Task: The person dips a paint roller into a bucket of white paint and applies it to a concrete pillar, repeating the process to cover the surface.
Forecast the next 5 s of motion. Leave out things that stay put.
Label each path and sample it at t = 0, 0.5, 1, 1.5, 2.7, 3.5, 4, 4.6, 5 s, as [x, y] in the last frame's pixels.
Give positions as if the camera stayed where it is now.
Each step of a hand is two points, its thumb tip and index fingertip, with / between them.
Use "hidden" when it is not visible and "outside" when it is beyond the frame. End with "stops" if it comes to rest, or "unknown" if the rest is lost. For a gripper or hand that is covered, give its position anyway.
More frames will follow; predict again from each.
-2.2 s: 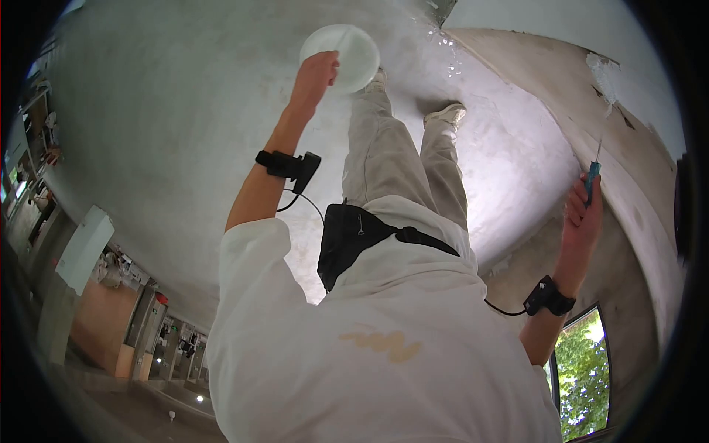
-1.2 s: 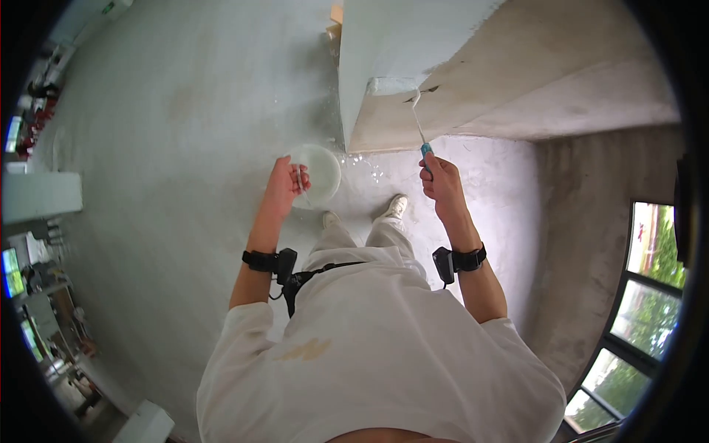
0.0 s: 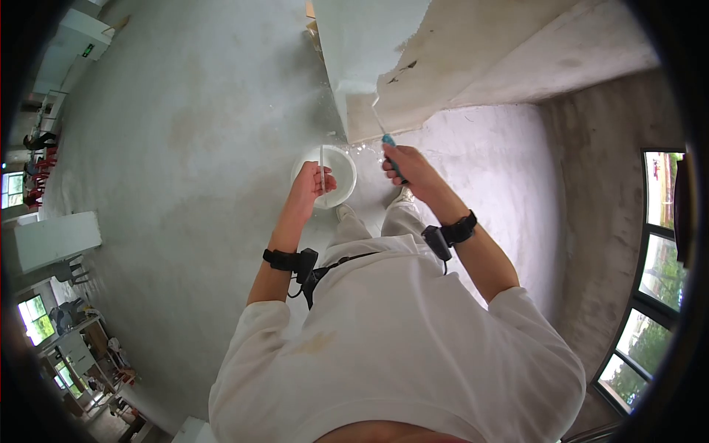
white plastic paint bucket: [326, 176] [404, 170] [432, 170] [438, 170] [438, 160] [439, 158] [443, 157] [448, 154] [453, 151]
small paint roller with blue handle: [379, 122] [413, 127] [446, 137] [456, 129] [458, 124] [458, 122] [462, 123] [467, 121] [469, 119]
left hand: [314, 164]/[328, 172] [399, 157]/[412, 163] [349, 246]/[346, 245] [373, 248]/[378, 251] [368, 231]/[365, 222] [346, 219]/[350, 208] [340, 217]/[348, 212] [321, 198]/[333, 193] [374, 141]/[380, 134]
right hand: [386, 145]/[387, 159] [415, 146]/[404, 156] [453, 150]/[451, 161] [468, 145]/[469, 152] [469, 139]/[471, 146] [469, 137]/[471, 145] [470, 138]/[469, 146] [473, 136]/[468, 147] [476, 135]/[470, 144]

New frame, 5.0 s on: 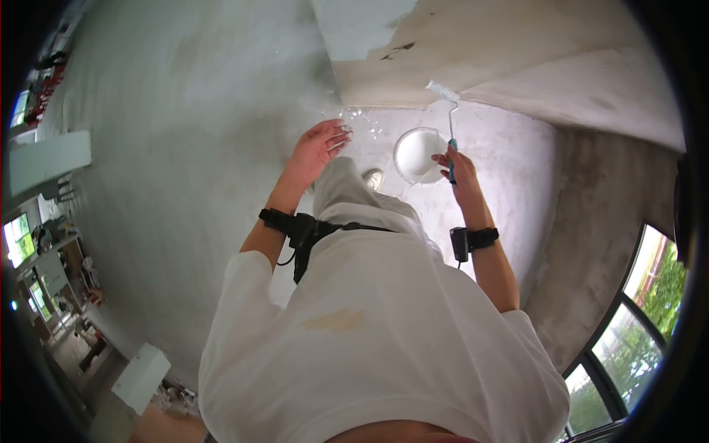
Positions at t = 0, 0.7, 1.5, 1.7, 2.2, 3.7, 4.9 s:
white plastic paint bucket: [421, 156] [416, 150] [428, 148] [433, 147] [430, 154] [386, 140] [363, 129]
small paint roller with blue handle: [451, 127] [462, 130] [469, 131] [470, 130] [460, 132] [399, 158] [422, 148]
left hand: [330, 130]/[341, 122] [331, 73]/[351, 82] [341, 75]/[363, 72] [340, 81]/[354, 73] [424, 137]/[425, 146] [377, 108]/[386, 127] [344, 100]/[359, 114]
right hand: [452, 147]/[443, 154] [456, 148]/[447, 154] [461, 147]/[451, 150] [463, 146]/[450, 155] [455, 148]/[440, 149] [413, 178]/[420, 183] [433, 184]/[440, 182]

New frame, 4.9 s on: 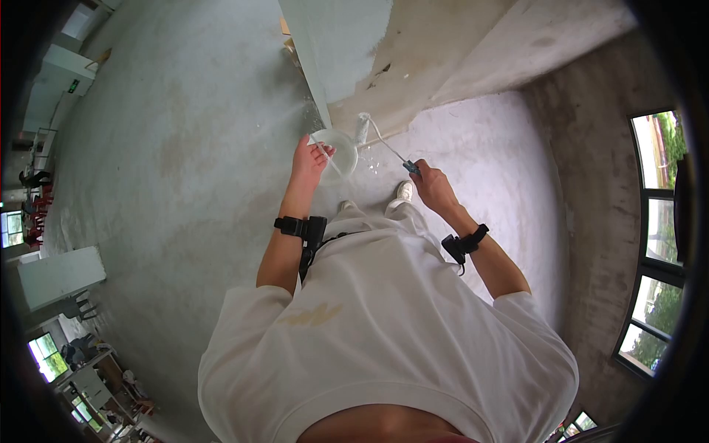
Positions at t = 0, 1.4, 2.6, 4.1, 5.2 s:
white plastic paint bucket: [332, 155] [306, 177] [293, 182] [298, 186] [302, 194]
small paint roller with blue handle: [389, 147] [363, 123] [388, 99] [378, 100] [359, 132]
left hand: [306, 136]/[324, 144] [279, 174]/[295, 178] [267, 177]/[282, 180] [270, 185]/[286, 187] [273, 202]/[287, 204]
right hand: [414, 175]/[420, 170] [369, 129]/[368, 138] [403, 119]/[399, 126] [392, 116]/[389, 123] [362, 136]/[363, 141]

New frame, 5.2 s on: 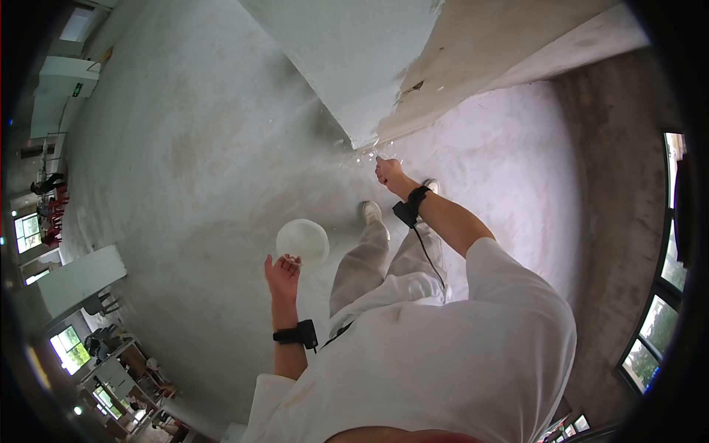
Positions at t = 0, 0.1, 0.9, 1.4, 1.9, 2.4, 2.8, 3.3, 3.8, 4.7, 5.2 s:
white plastic paint bucket: [302, 245] [303, 243] [329, 229] [390, 260] [473, 338] [458, 337] [451, 333] [451, 330] [427, 312] [371, 263] [328, 241]
small paint roller with blue handle: [374, 153] [376, 153] [424, 226] [499, 271] [586, 298] [571, 298] [561, 330] [570, 340] [576, 350] [491, 150] [442, 123]
left hand: [269, 256]/[286, 258] [270, 253]/[286, 255] [294, 236]/[298, 242] [337, 266]/[343, 278] [406, 341]/[414, 361] [393, 336]/[402, 357] [392, 326]/[403, 344] [392, 323]/[400, 336] [372, 315]/[377, 315] [327, 276]/[333, 279] [306, 255]/[309, 257]
right hand: [377, 157]/[379, 165] [377, 159]/[380, 167] [441, 255]/[439, 261] [515, 326]/[522, 314] [584, 355]/[595, 339] [587, 337]/[596, 321] [594, 339]/[596, 334] [593, 353]/[599, 345] [597, 359]/[602, 348] [504, 177]/[503, 189] [448, 137]/[450, 148]

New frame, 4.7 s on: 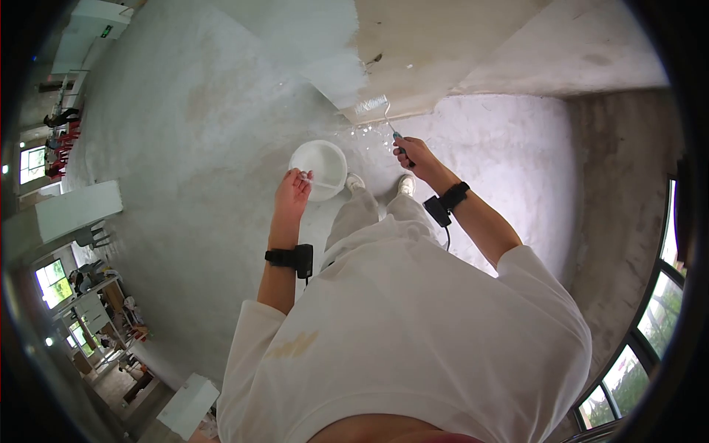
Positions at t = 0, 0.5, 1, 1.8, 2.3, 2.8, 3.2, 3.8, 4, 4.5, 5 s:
white plastic paint bucket: [318, 169] [303, 169] [303, 167] [300, 166] [306, 171] [303, 168] [301, 169] [304, 168] stops
small paint roller with blue handle: [390, 124] [386, 111] [383, 110] [397, 107] [392, 108] [378, 105] [380, 101] [369, 105] [370, 106] [370, 110] [371, 114]
right hand: [396, 139]/[396, 146] [389, 120]/[388, 127] [387, 117]/[386, 123] [414, 131]/[407, 139] [408, 126]/[402, 135] [390, 120]/[387, 128] [396, 125]/[391, 131] [383, 124]/[380, 131] [381, 118]/[379, 126] [376, 118]/[376, 123] [372, 120]/[374, 125]

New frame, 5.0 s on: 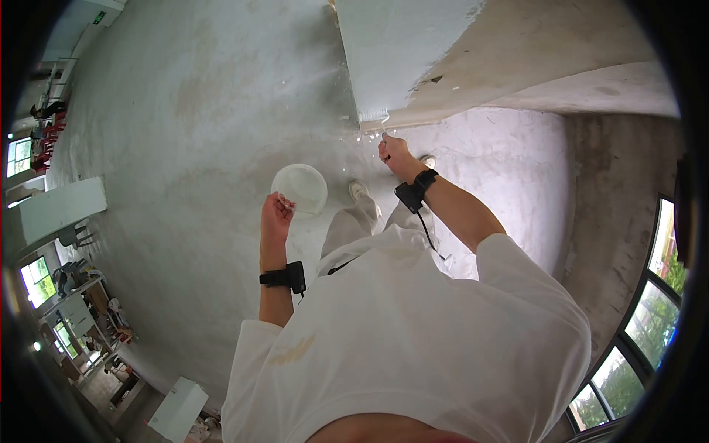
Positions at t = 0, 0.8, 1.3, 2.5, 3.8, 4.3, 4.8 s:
white plastic paint bucket: [299, 190] [304, 198] [312, 209] [312, 216] [317, 199] [315, 189] [316, 191]
small paint roller with blue handle: [382, 127] [398, 152] [350, 220] [372, 237] [383, 202] [354, 177] [362, 198]
left hand: [277, 193]/[279, 201] [282, 190]/[288, 198] [288, 193]/[300, 203] [280, 198]/[293, 210] [294, 188]/[305, 197] [307, 182]/[312, 187] [301, 179]/[307, 184]
right hand: [383, 135]/[384, 141] [414, 176]/[408, 185] [374, 236]/[379, 245] [412, 269]/[420, 259] [404, 233]/[409, 226] [365, 205]/[362, 206] [369, 219]/[365, 218]

